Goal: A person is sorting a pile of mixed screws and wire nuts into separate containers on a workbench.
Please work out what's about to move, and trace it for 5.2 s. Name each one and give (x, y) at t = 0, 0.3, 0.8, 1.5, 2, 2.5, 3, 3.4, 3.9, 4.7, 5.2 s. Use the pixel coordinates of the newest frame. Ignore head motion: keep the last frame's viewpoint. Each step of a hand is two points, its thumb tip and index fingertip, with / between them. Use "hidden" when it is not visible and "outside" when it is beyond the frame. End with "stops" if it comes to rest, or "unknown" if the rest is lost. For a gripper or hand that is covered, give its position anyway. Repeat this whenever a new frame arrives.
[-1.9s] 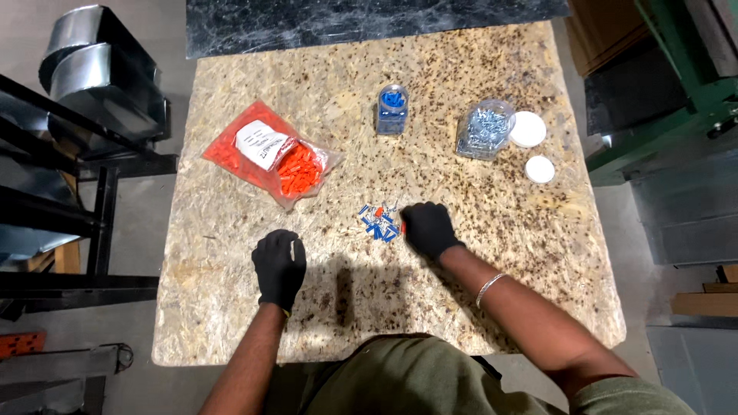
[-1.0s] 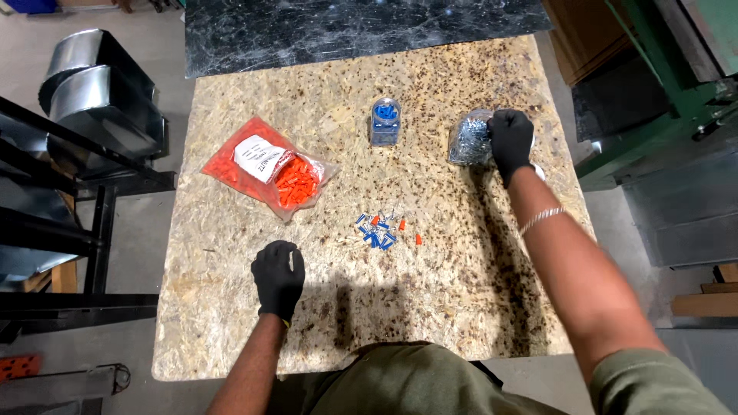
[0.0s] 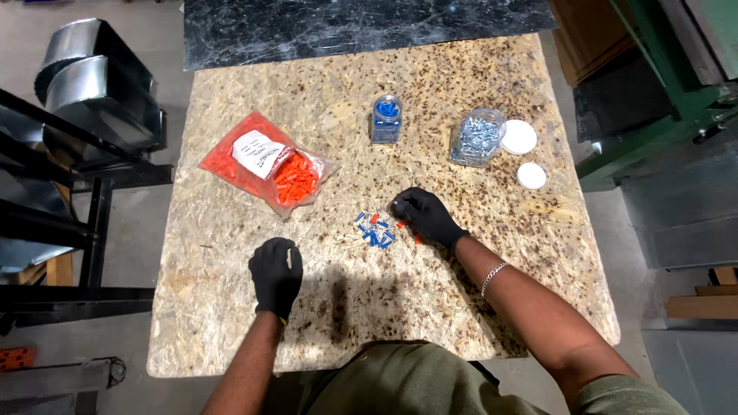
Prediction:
orange wire nut: (417, 240) (417, 240) (417, 240) (417, 240) (417, 238) (382, 195) hidden hidden hidden hidden hidden
right hand: (400, 197)/(397, 199) (479, 132)/(478, 135) (380, 207)/(376, 200) (487, 128)/(486, 120) (407, 243)/(412, 231) (380, 185)/(383, 188) (355, 179)/(364, 193) (351, 217)/(354, 216) (393, 114)/(390, 126) (344, 233)/(350, 236) (395, 105)/(395, 100)

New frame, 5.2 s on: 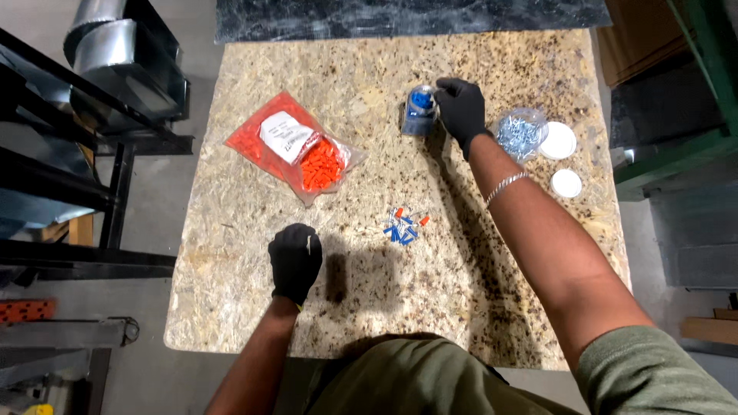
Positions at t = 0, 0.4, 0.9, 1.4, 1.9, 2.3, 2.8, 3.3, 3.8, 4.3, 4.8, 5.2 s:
blue plastic anchor: hidden hidden hidden hidden (413, 228) (413, 228) (403, 217) (392, 206) (383, 195) hidden hidden hidden
right hand: (435, 93)/(435, 89) (397, 237)/(403, 229) (410, 222)/(407, 217) (400, 218)/(409, 216) (439, 88)/(436, 85) (413, 217)/(424, 222) (412, 230)/(418, 228) (409, 207)/(414, 207) (382, 194)/(383, 189) (427, 101)/(430, 115) (410, 195)/(417, 193) (413, 207)/(412, 199)

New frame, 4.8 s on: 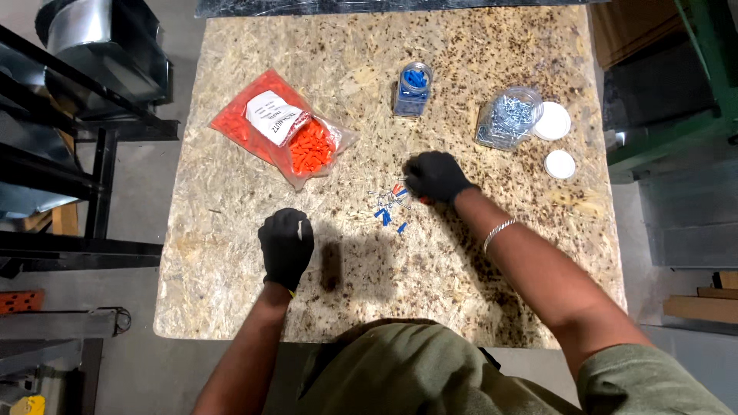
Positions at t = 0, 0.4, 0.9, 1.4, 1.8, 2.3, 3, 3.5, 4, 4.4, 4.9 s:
right hand: (404, 179)/(411, 177) (407, 191)/(406, 183) (529, 100)/(538, 83) (403, 182)/(400, 175) (482, 119)/(478, 128) (494, 117)/(488, 125) (375, 181)/(376, 184) (532, 98)/(532, 96) (396, 197)/(399, 192) (398, 203)/(398, 198) (423, 71)/(427, 75)

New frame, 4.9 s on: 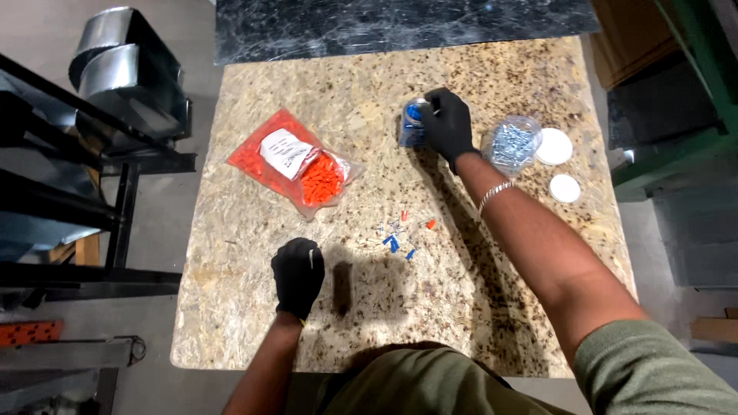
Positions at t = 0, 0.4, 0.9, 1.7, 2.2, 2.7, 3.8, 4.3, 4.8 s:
right hand: (423, 106)/(427, 110) (384, 228)/(381, 223) (384, 229)/(384, 227) (519, 136)/(521, 128) (406, 229)/(408, 226) (491, 155)/(486, 163) (405, 211)/(407, 208) (537, 108)/(537, 108) (383, 218)/(392, 219)

